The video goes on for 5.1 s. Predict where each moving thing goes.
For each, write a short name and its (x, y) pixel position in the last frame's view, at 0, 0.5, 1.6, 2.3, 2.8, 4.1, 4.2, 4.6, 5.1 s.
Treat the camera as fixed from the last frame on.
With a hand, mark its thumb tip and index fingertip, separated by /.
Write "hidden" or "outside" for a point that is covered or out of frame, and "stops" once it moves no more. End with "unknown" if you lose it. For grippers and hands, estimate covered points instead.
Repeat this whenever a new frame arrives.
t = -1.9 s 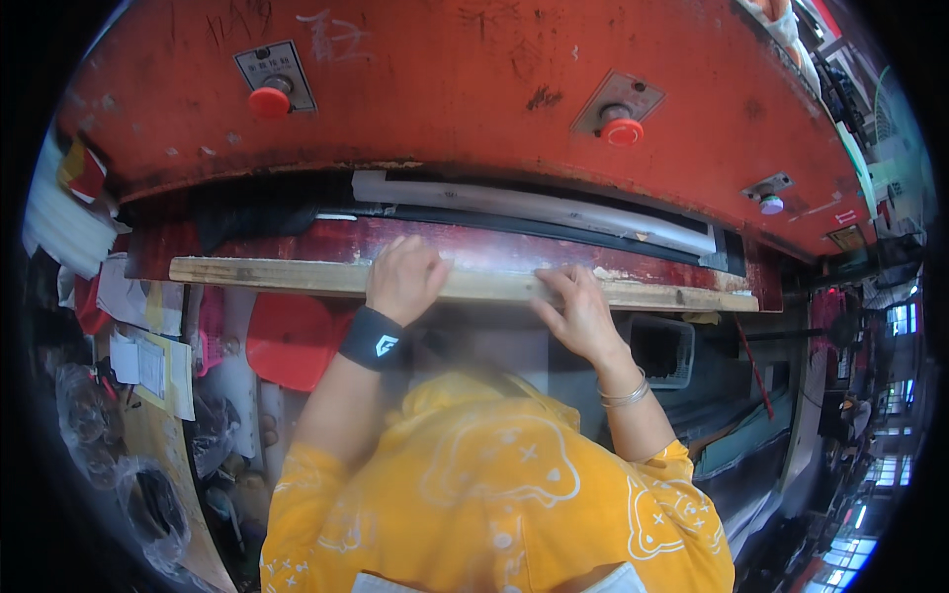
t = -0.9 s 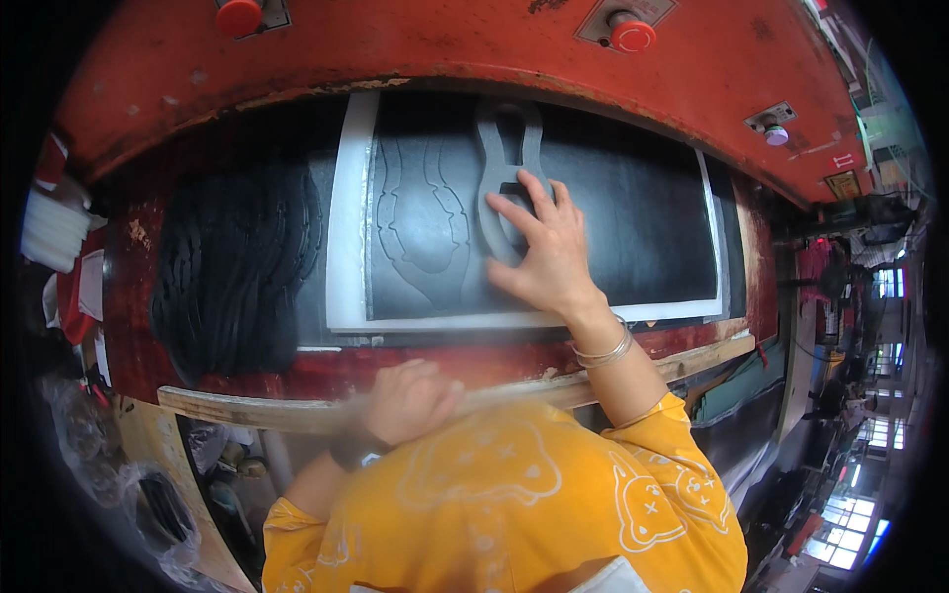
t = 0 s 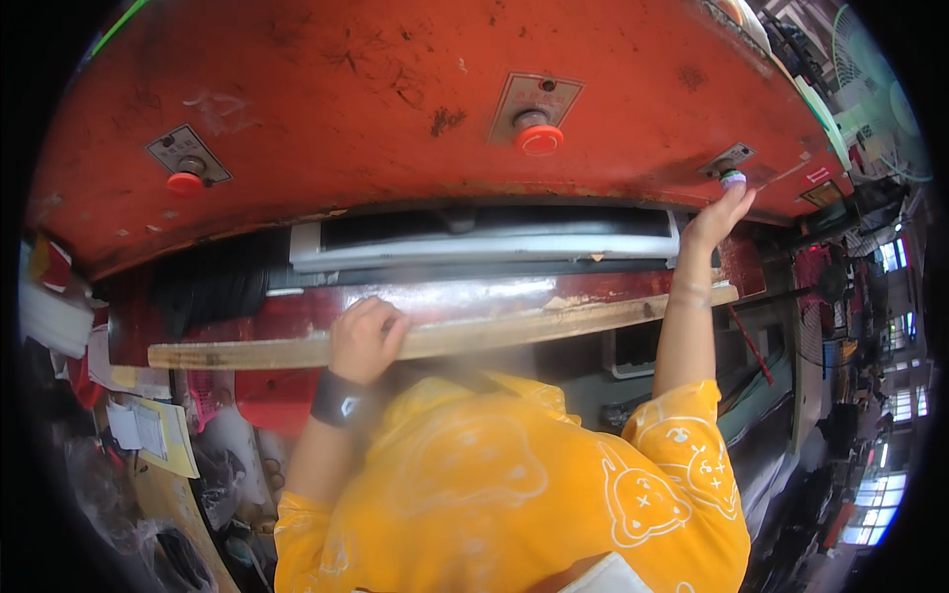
sole-shaped metal cutting die: (460, 218) hidden (538, 244) (532, 276) hidden (600, 218) (598, 219) (606, 249) (606, 249)
red sliding press table with wooden handle: (467, 311) (466, 297) (489, 423) (512, 407) (498, 394) (510, 392) (511, 390) (516, 386) (441, 300)
left hand: (403, 320)/(395, 325) (402, 303)/(387, 310) (434, 451)/(420, 451) (428, 414)/(422, 417) (432, 416)/(412, 424) (443, 412)/(423, 421) (443, 412)/(426, 419) (449, 408)/(440, 413) (453, 337)/(438, 343)
right hand: (731, 179)/(743, 182) (518, 320)/(519, 295) (526, 320)/(523, 265) (744, 197)/(779, 207) (562, 420)/(562, 403) (594, 279)/(595, 232) (591, 278)/(593, 232) (728, 184)/(768, 185) (612, 332)/(610, 312)

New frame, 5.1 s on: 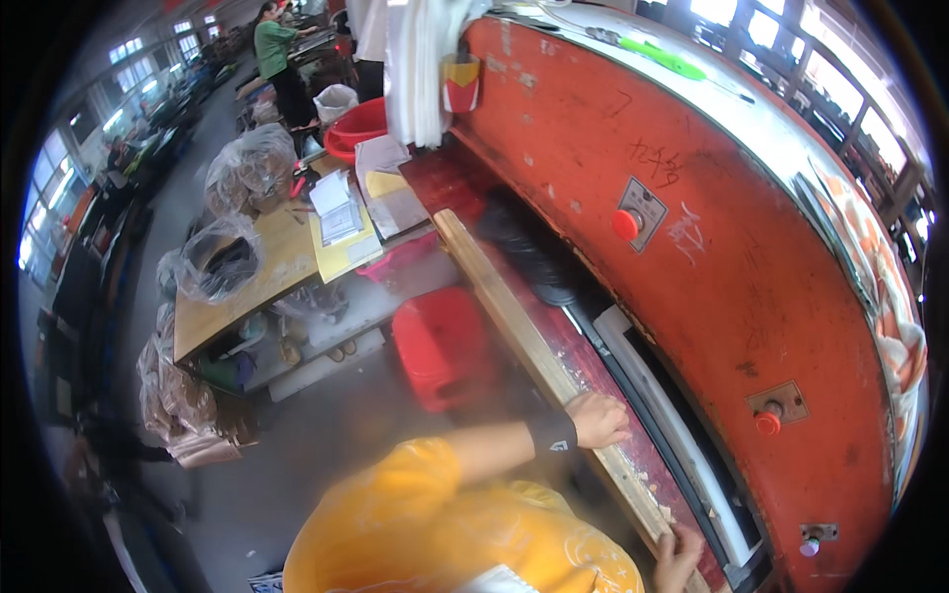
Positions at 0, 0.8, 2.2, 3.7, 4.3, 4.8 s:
sole-shaped metal cutting die: (730, 482) (730, 482) (730, 482) (727, 512) outside outside
large black rubber sheet: (690, 442) (690, 442) (690, 442) (690, 442) (655, 501) (643, 534)
red sliding press table with wooden handle: (608, 423) (550, 426) (583, 495) (522, 547) stops
left hand: (619, 439)/(605, 433) (571, 461)/(557, 456) (558, 438)/(544, 430) (531, 421)/(532, 410) (521, 345)/(526, 325) (473, 385)/(484, 350)
right hand: (676, 538)/(686, 527) (693, 530)/(715, 511) (819, 489)/(839, 512) (690, 519)/(732, 510) outside outside

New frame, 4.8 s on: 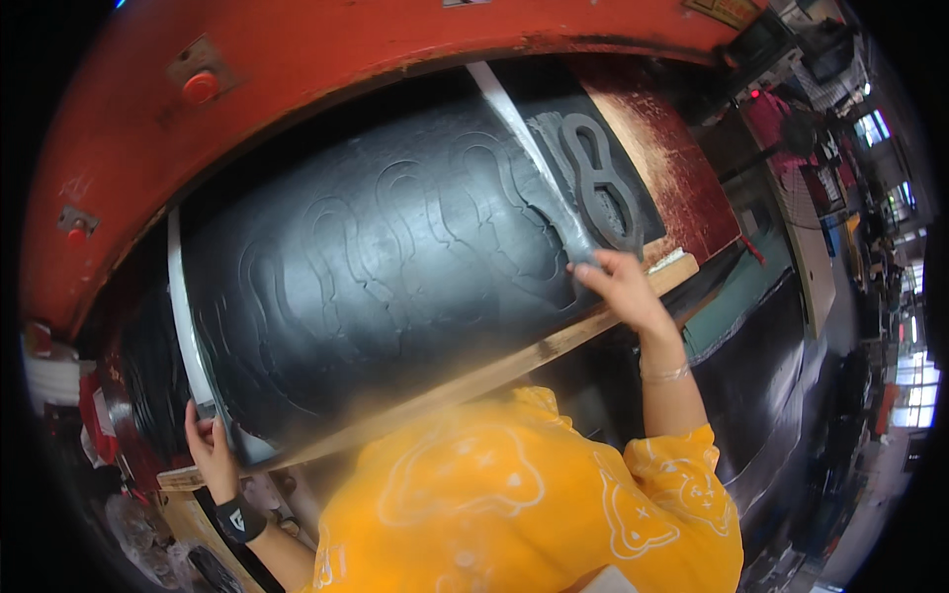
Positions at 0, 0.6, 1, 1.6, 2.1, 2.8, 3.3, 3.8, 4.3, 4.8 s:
large black rubber sheet: (383, 267) (388, 250) (396, 241) (368, 254) (356, 251) (351, 257) (344, 258) (335, 255) (293, 254) (293, 254)
stack of black cut soles: hidden (458, 196) (423, 222) (223, 143) (337, 258) (306, 309) (223, 347) (122, 298) (67, 313) (238, 241)
left hand: (207, 407)/(185, 386) (474, 170)/(453, 167) (396, 275)/(443, 219) (244, 199)/(258, 144) (327, 255)/(338, 233) (302, 345)/(322, 320) (233, 394)/(236, 354) (115, 309)/(118, 282) unknown
right hand: (574, 268)/(569, 265) (593, 274)/(559, 264) (534, 312)/(495, 300) (479, 337)/(439, 322) (464, 337)/(425, 319) (385, 370)/(357, 357) (324, 426)/(320, 407) (313, 421)/(305, 402) (228, 346)/(173, 262) (322, 233)/(292, 199)

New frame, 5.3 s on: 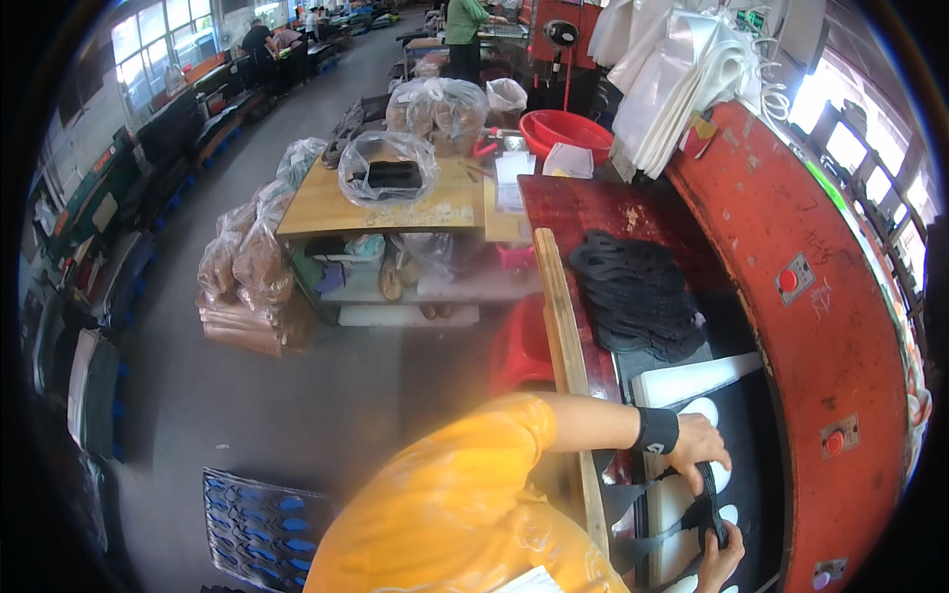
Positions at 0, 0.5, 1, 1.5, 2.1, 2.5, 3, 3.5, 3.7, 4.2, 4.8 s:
large black rubber sheet: (727, 511) (727, 511) (727, 511) (727, 511) (727, 511) (727, 511) (727, 511) (703, 546) (700, 547) (704, 550) (689, 534)
stack of black cut soles: (710, 501) (701, 509) (764, 471) (749, 507) (699, 446) (703, 530) (636, 584) hidden hidden hidden hidden
bunch of black sole-outline strips: hidden hidden hidden hidden (704, 363) (645, 225) hidden hidden hidden hidden hidden
left hand: (694, 482)/(715, 468) (700, 474)/(701, 479) (739, 490)/(756, 451) (727, 509)/(729, 507) (679, 361)/(671, 385) (636, 211)/(633, 231) (632, 236)/(633, 222) (659, 341)/(668, 321) (632, 343)/(642, 319) (643, 361)/(653, 352) (632, 378)/(644, 367)
right hand: (710, 530)/(726, 518) (725, 526)/(734, 508) (762, 494)/(766, 488) (762, 480)/(772, 459) (711, 460)/(731, 448) (735, 550)/(738, 534) outside/(653, 573) outside outside outside outside

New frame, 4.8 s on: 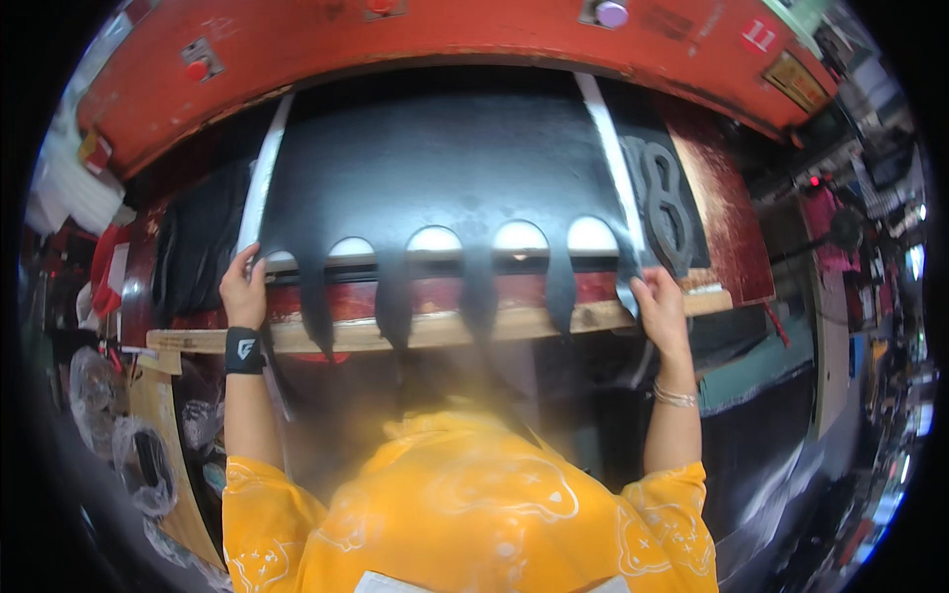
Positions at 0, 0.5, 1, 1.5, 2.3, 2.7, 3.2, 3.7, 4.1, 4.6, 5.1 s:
sole-shaped metal cutting die: (666, 200) (667, 190) (462, 142) (311, 156) (328, 120) stops
large black rubber sheet: (452, 200) (400, 200) (372, 190) (375, 184) (363, 133) (363, 133) (392, 101) (388, 106) (388, 106) (400, 116) (405, 125)
red sliding press table with wooden handle: (445, 307) (445, 307) (445, 307) (445, 307) (445, 307) (381, 215) (359, 181) (340, 154) (326, 133) stops
left hand: (262, 265)/(256, 248) (272, 255)/(265, 240) (289, 252)/(284, 230) (289, 253)/(276, 232) (285, 210)/(278, 193) (324, 198)/(318, 185) (330, 175)/(324, 163) (330, 171)/(323, 162) (300, 163)/(292, 145) (296, 157)/(272, 143) (291, 167)/(282, 148)
right hand: (635, 281)/(643, 275) (659, 218)/(669, 184) (463, 147)/(482, 103) (290, 209)/(291, 164) (344, 138)/(345, 101) (456, 78)/(458, 68) (338, 132)/(360, 104) (592, 45)/(622, 34) (663, 81)/(681, 86) (602, 129)/(625, 131) (606, 140)/(629, 133)

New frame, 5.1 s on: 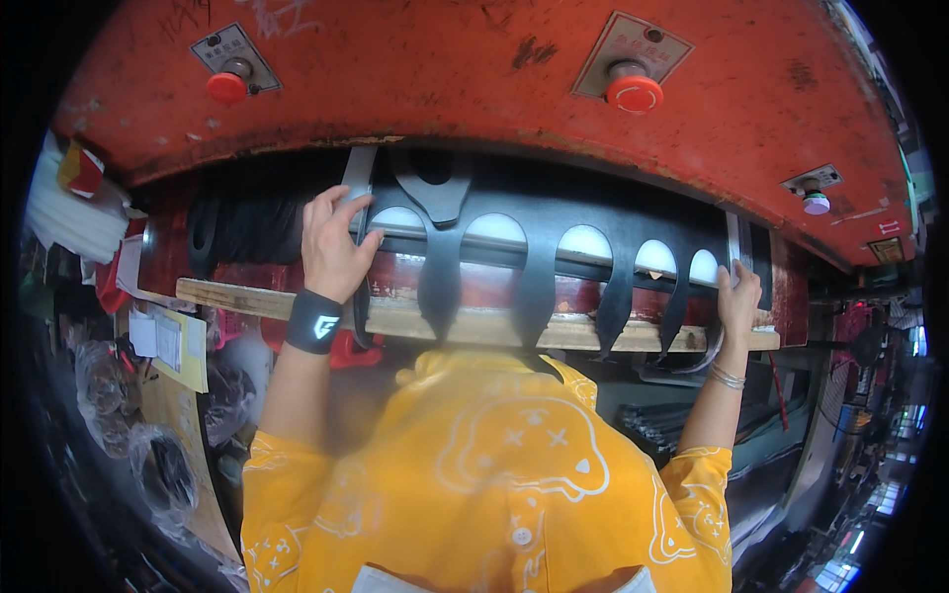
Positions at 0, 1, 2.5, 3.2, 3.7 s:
sole-shaped metal cutting die: (433, 175) (433, 175) (433, 175) (502, 224) (504, 196)
large black rubber sheet: (544, 211) (546, 270) stops
red sliding press table with wooden handle: (489, 301) (489, 301) (467, 322) (459, 439) (471, 397)
left hand: (382, 231)/(366, 197) (408, 261)/(398, 227) (435, 319)/(430, 294) (443, 352)/(390, 289) (433, 326)/(415, 292)
right hand: (724, 267)/(744, 261) (789, 245)/(811, 246) (599, 290)/(607, 264) (495, 316)/(485, 253) (563, 249)/(582, 200)

